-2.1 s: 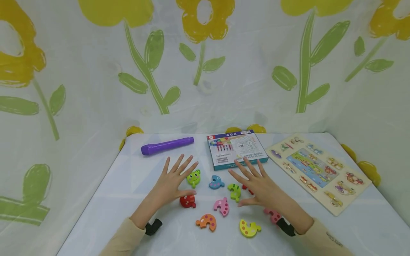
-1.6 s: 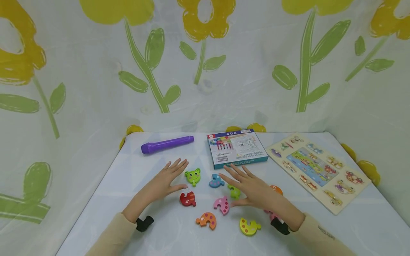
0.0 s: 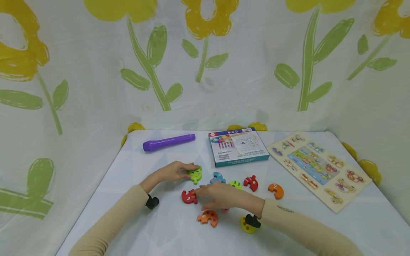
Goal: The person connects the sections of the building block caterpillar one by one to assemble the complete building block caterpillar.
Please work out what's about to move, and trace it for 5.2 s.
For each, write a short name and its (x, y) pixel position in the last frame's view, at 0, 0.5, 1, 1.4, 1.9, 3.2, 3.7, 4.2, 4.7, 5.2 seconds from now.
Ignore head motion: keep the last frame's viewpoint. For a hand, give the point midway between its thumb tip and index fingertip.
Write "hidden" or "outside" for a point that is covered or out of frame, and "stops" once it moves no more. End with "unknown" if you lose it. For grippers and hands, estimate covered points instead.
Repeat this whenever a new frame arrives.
red caterpillar block: (189, 197) (189, 197) (188, 197) (194, 194) (195, 188) stops
right hand: (195, 203) (192, 201) (190, 201) (195, 197) (197, 191) (199, 187) (197, 187) (197, 188) (203, 189) (208, 200)

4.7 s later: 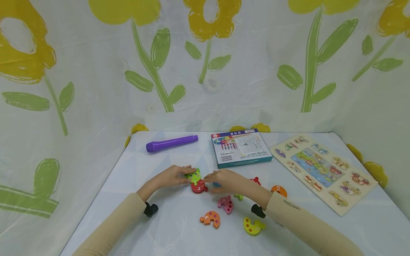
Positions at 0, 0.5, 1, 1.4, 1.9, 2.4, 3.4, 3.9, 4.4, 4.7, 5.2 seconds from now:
green caterpillar head block: (194, 176) (194, 176) (195, 176) (194, 178) (191, 180) (189, 181) stops
orange caterpillar block with red dots: (211, 218) (211, 218) (211, 218) (211, 219) (211, 219) (211, 212) (209, 191) (207, 189) stops
right hand: (205, 190) (210, 201) (209, 217) (208, 221) (208, 223) (208, 217) (205, 194) (203, 193) stops

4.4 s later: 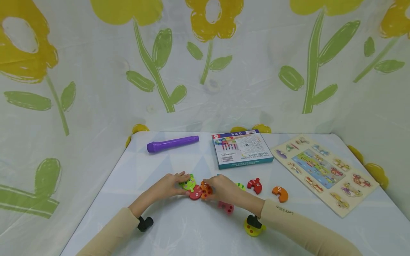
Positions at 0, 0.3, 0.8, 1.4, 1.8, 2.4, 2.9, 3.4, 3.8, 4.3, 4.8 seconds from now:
orange caterpillar block with red dots: (206, 191) (206, 191) (205, 192) (205, 193) (205, 194) (203, 197) (202, 199) (200, 202) (199, 203) (198, 205) (198, 206)
pink dotted caterpillar block: (227, 207) (227, 207) (227, 207) (227, 207) (227, 207) (227, 207) (227, 206) (226, 205) (224, 205) (217, 200) (211, 196)
right hand: (202, 193) (202, 193) (202, 193) (209, 193) (216, 196) (223, 204) (225, 208) (224, 210) (221, 208) (214, 202) (209, 199)

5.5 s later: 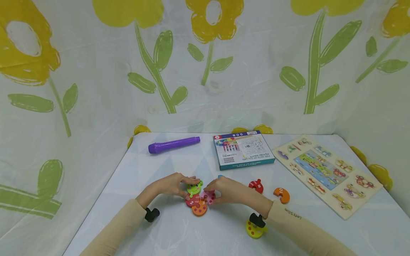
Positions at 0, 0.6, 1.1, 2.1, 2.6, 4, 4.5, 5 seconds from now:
green striped caterpillar block: (239, 191) (239, 191) (239, 191) (239, 191) (239, 191) (241, 192) (240, 194) (233, 198)
right hand: (206, 199) (205, 201) (208, 198) (222, 185) (224, 184) (238, 196) (236, 197) (229, 201)

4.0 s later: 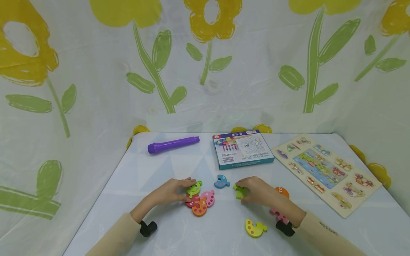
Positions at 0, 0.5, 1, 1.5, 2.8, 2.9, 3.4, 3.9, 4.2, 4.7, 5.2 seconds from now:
green striped caterpillar block: (240, 191) (239, 193) (232, 198) (226, 199) (217, 200) (217, 200) (218, 200) (217, 201) (218, 201) (218, 201) hidden
right hand: (237, 196) (236, 197) (228, 201) (223, 202) (214, 203) (214, 203) (214, 204) (216, 200) (220, 193) (223, 186) (221, 184)

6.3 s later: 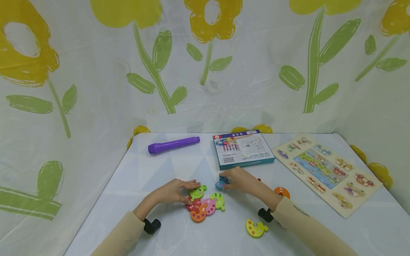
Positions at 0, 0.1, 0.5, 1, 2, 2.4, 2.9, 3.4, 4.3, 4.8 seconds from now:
blue caterpillar block: (222, 183) (222, 183) (224, 189) (227, 196) (227, 203) stops
right hand: (219, 184) (220, 185) (223, 189) (225, 197) unknown

